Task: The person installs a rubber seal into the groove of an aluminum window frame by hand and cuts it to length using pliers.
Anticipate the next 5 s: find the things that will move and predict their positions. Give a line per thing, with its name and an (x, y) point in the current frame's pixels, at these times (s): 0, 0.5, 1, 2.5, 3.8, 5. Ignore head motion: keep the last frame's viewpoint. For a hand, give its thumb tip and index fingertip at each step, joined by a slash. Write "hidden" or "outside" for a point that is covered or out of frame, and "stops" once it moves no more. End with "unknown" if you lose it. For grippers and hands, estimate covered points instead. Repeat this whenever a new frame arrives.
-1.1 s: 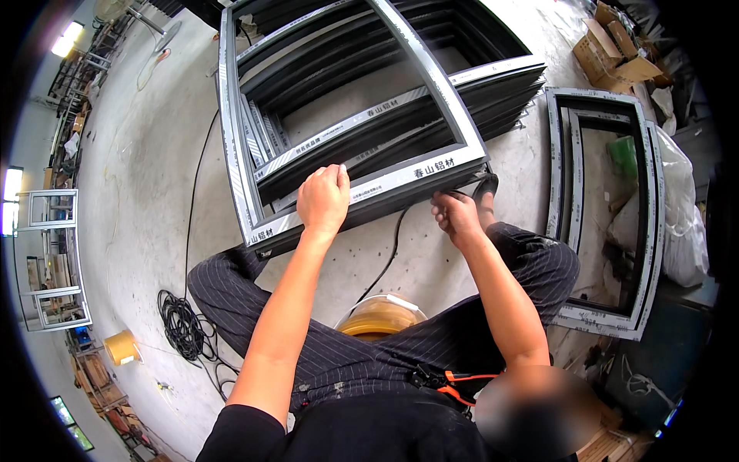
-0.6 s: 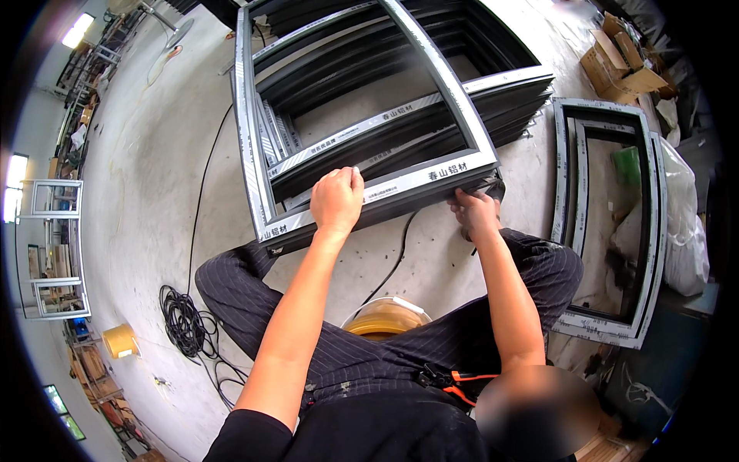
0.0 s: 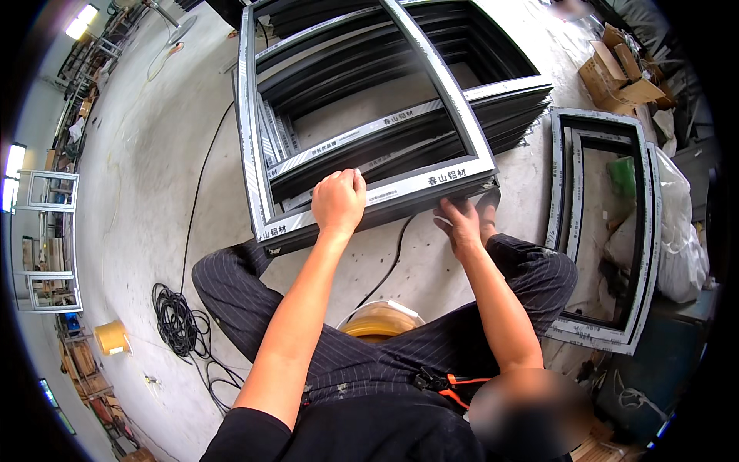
aluminum window frame: (353, 111) (352, 111) (352, 109) (344, 107) (277, 107) (286, 129)
left hand: (358, 173)/(351, 185) (359, 172)/(352, 185) (358, 173)/(352, 185) (361, 171)/(356, 183) (233, 269)/(259, 269) (85, 415)/outside
right hand: (445, 199)/(448, 199) (429, 206)/(434, 202) (465, 194)/(461, 201) (472, 188)/(464, 196) (384, 222)/(385, 239) (279, 203)/(309, 205)

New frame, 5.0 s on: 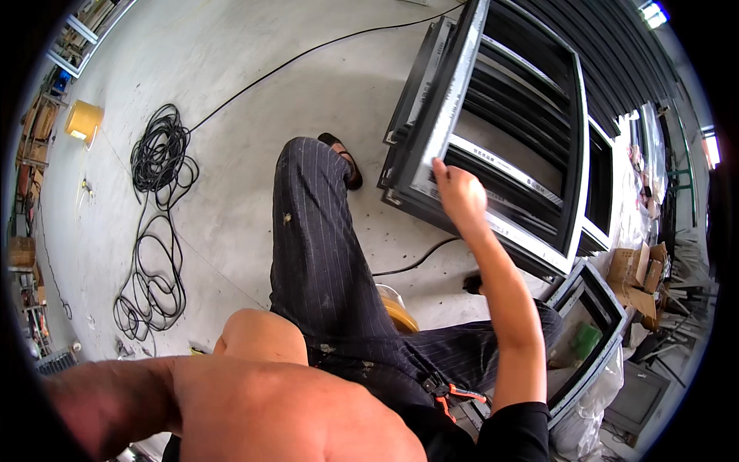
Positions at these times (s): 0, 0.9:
aluminum window frame: (514, 133) (592, 259)
right hand: (437, 163)/(447, 184) (538, 403)/(546, 411)

